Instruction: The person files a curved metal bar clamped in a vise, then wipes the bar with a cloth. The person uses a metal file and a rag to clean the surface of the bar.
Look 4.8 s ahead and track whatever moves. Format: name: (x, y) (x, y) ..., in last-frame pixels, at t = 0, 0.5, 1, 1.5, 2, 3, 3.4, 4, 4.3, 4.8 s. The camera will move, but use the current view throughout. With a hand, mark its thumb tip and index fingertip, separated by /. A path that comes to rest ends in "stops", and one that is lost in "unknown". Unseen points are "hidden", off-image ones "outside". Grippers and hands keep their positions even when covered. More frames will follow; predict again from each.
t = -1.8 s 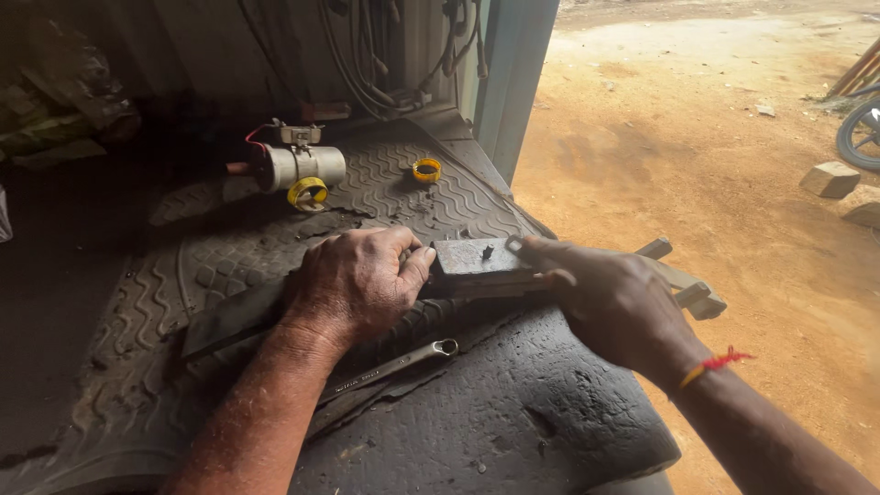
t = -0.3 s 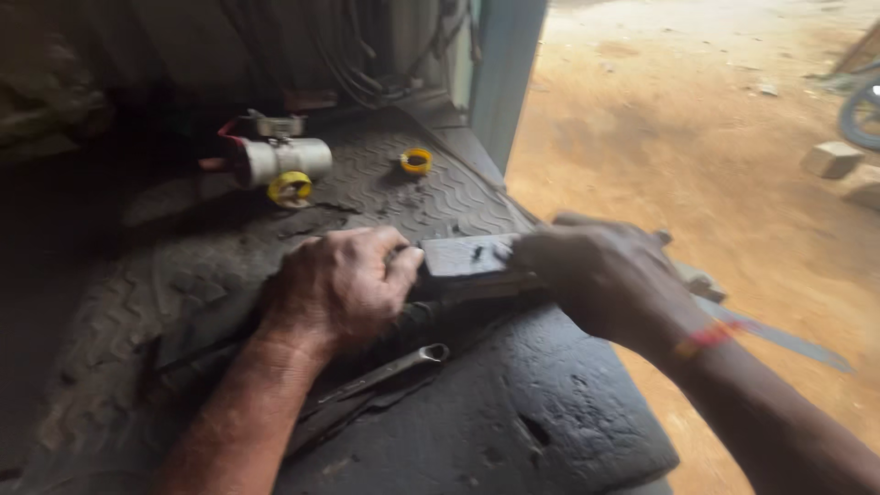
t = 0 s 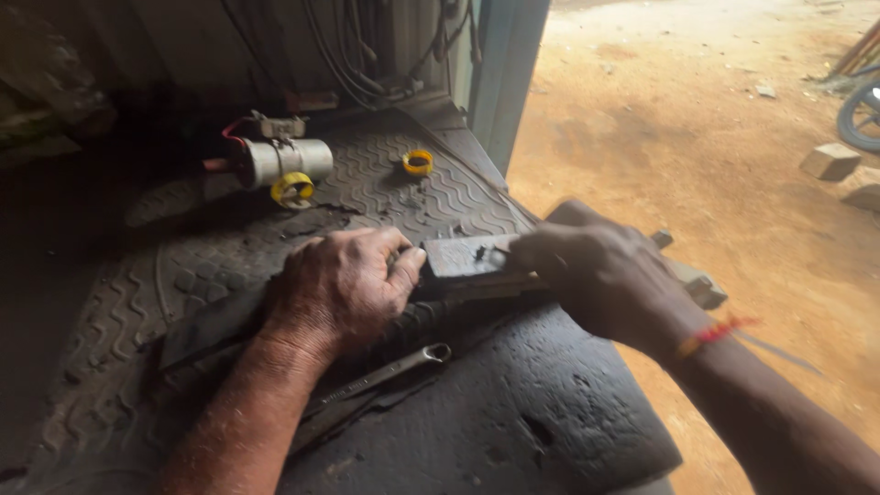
flat hacksaw blade (file): (674, 309) (601, 277) (595, 260) (584, 258) (582, 254) (618, 252) (604, 248) (629, 256) (572, 240) (564, 247)
right hand: (538, 261)/(512, 261) (529, 236)/(518, 243) (508, 240)/(498, 248) (507, 244)/(506, 244) (493, 235)/(487, 234) (502, 235)/(497, 235) (496, 236)/(496, 236) (503, 235)/(507, 237) (468, 227)/(471, 224) (469, 234)/(466, 233)

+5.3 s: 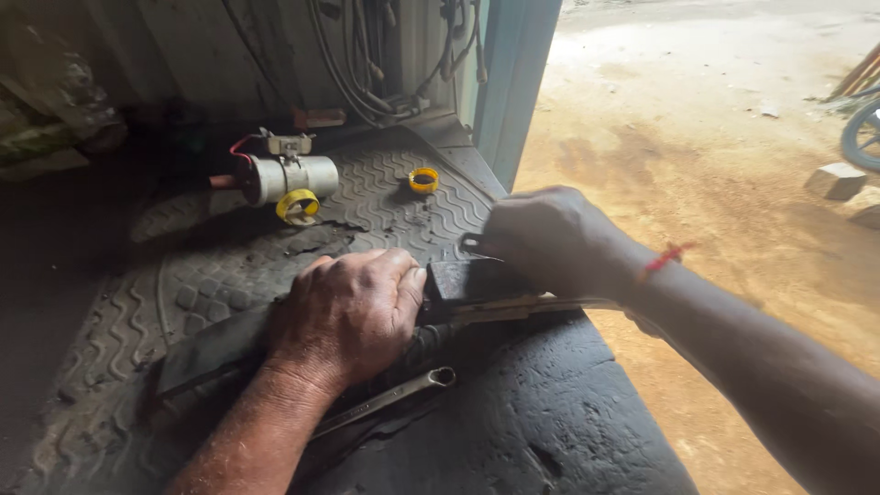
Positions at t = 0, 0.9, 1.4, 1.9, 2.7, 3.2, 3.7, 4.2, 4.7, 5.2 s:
flat hacksaw blade (file): (605, 292) (624, 317) (643, 340) (662, 360) (716, 400) (669, 408) (671, 398) (675, 429) (652, 385) (671, 422)
right hand: (502, 255)/(495, 250) (511, 244)/(512, 237) (531, 273)/(519, 275) (544, 262)/(535, 270) (602, 251)/(609, 270) (554, 260)/(565, 268) (565, 254)/(573, 260) (553, 283)/(551, 284) (543, 250)/(555, 266) (559, 266)/(558, 267)

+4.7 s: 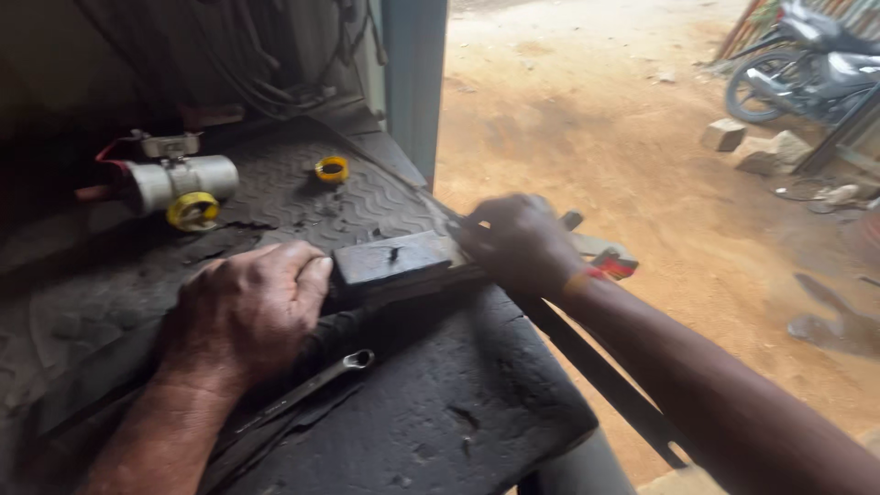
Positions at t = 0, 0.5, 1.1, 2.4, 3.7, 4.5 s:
flat hacksaw blade (file): (571, 344) (588, 374) (606, 388) (581, 377) (426, 407) (421, 413)
left hand: (324, 261)/(318, 265) (326, 261)/(320, 274) (321, 258)/(310, 278) (235, 266)/(238, 295) (184, 273)/(195, 276) (191, 269)/(196, 272)
right hand: (461, 231)/(475, 245) (476, 244)/(476, 245) (502, 266)/(505, 270) (496, 280)/(501, 263) (305, 306)/(300, 286) (268, 317)/(269, 305)

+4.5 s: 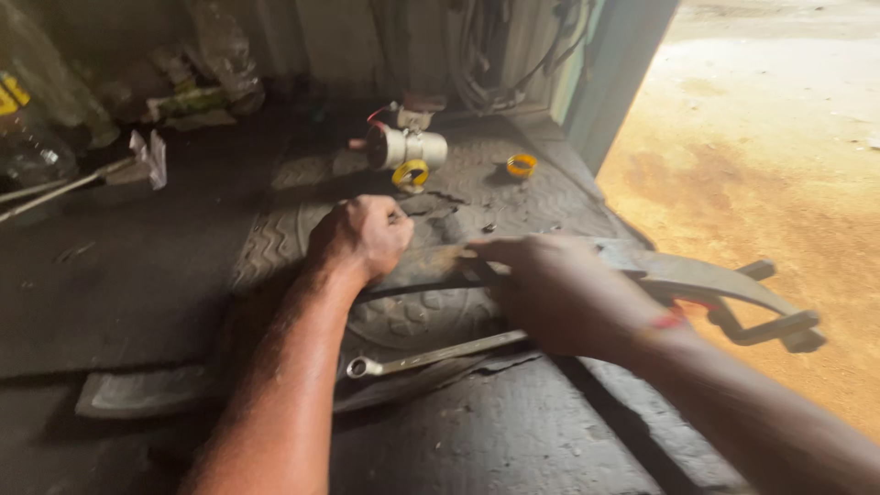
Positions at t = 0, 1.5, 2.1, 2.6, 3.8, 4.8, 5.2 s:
curved metal leaf spring bar: (584, 264) (584, 264) (570, 269) (559, 268) stops
flat hacksaw blade (file): (591, 389) (648, 327) (640, 340) stops
dirty brown rag: hidden hidden hidden (272, 293) (351, 279) (321, 233) (301, 223)
silver ring spanner: (447, 352) (447, 352) (447, 352) (447, 352) (447, 352) (280, 231) (246, 252)
left hand: (408, 218)/(403, 222) (398, 207)/(393, 216) (514, 251)/(496, 230) (267, 276)/(255, 287) (327, 285)/(344, 276) (308, 247)/(300, 218) (294, 235)/(297, 207)
right hand: (480, 269)/(473, 261) (612, 205)/(606, 187) (603, 210)/(604, 189) (602, 208)/(601, 187) (606, 211)/(608, 189) (600, 212)/(597, 192) (600, 213)/(598, 192)

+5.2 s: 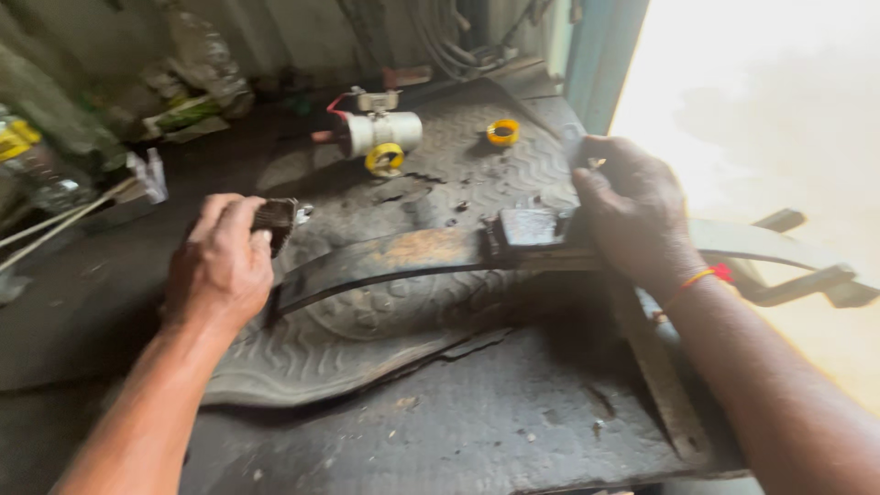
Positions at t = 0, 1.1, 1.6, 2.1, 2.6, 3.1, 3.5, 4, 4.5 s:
curved metal leaf spring bar: (543, 238) (551, 234) (547, 242) (545, 241) (563, 252) (604, 230) (514, 266) (481, 274) (492, 277)
flat hacksaw blade (file): (630, 309) (825, 313) (815, 344) (785, 364) (764, 309) (871, 283) (853, 328) (861, 327) (856, 337)
dirty brown rag: (272, 223) (357, 247) (352, 247) (343, 246) (363, 266) (318, 313) (270, 420) (223, 420) (285, 337)
silver ring spanner: (234, 254) (256, 260) stops
left hand: (266, 235)/(265, 208) (401, 292)/(353, 224) (399, 296)/(346, 235) (376, 289)/(334, 217) (402, 297)/(358, 234) (347, 344)/(319, 308) (305, 390)/(290, 357) (296, 392)/(265, 370) (323, 370)/(272, 340)
right hand: (581, 173)/(581, 148) (787, 206)/(752, 204) (769, 291)/(779, 290) outside/(834, 316) outside/(811, 252) outside (854, 204)/(805, 239) (846, 227)/(808, 252) (846, 242)/(821, 250)

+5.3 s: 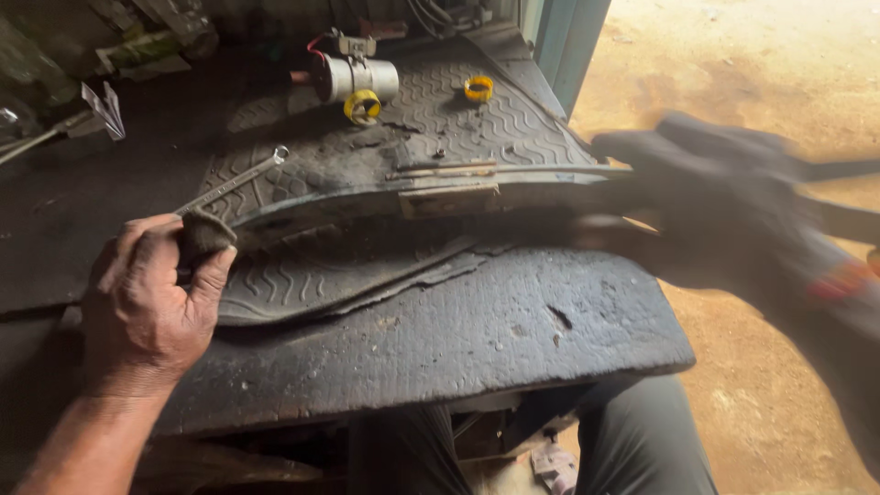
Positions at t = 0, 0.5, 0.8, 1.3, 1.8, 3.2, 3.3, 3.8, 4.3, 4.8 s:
curved metal leaf spring bar: (448, 191) (452, 192) (445, 177) (437, 177) (440, 180) (436, 173) (439, 171) (447, 169) stops
flat hacksaw blade (file): (743, 179) (544, 180) (533, 253) (531, 247) (536, 247) (536, 215) stops
dirty brown rag: (204, 239) (214, 226) (210, 210) (199, 220) (222, 240) (167, 280) stops
left hand: (234, 245)/(189, 243) (233, 248)/(198, 236) (230, 253)/(198, 245) (218, 249)/(185, 228) (225, 258)/(186, 216) (467, 149)/(434, 158) (462, 151)/(433, 162) (461, 150)/(442, 157) (465, 165)/(433, 159) (483, 156)/(430, 156)
right hand: (575, 227)/(588, 149) (418, 261)/(396, 174) (475, 281)/(458, 202) (479, 286)/(469, 224) (484, 286)/(466, 234) (493, 298)/(483, 274) (494, 300)/(487, 277) (501, 302)/(522, 280) (503, 303)/(524, 277) (509, 301)/(486, 278)

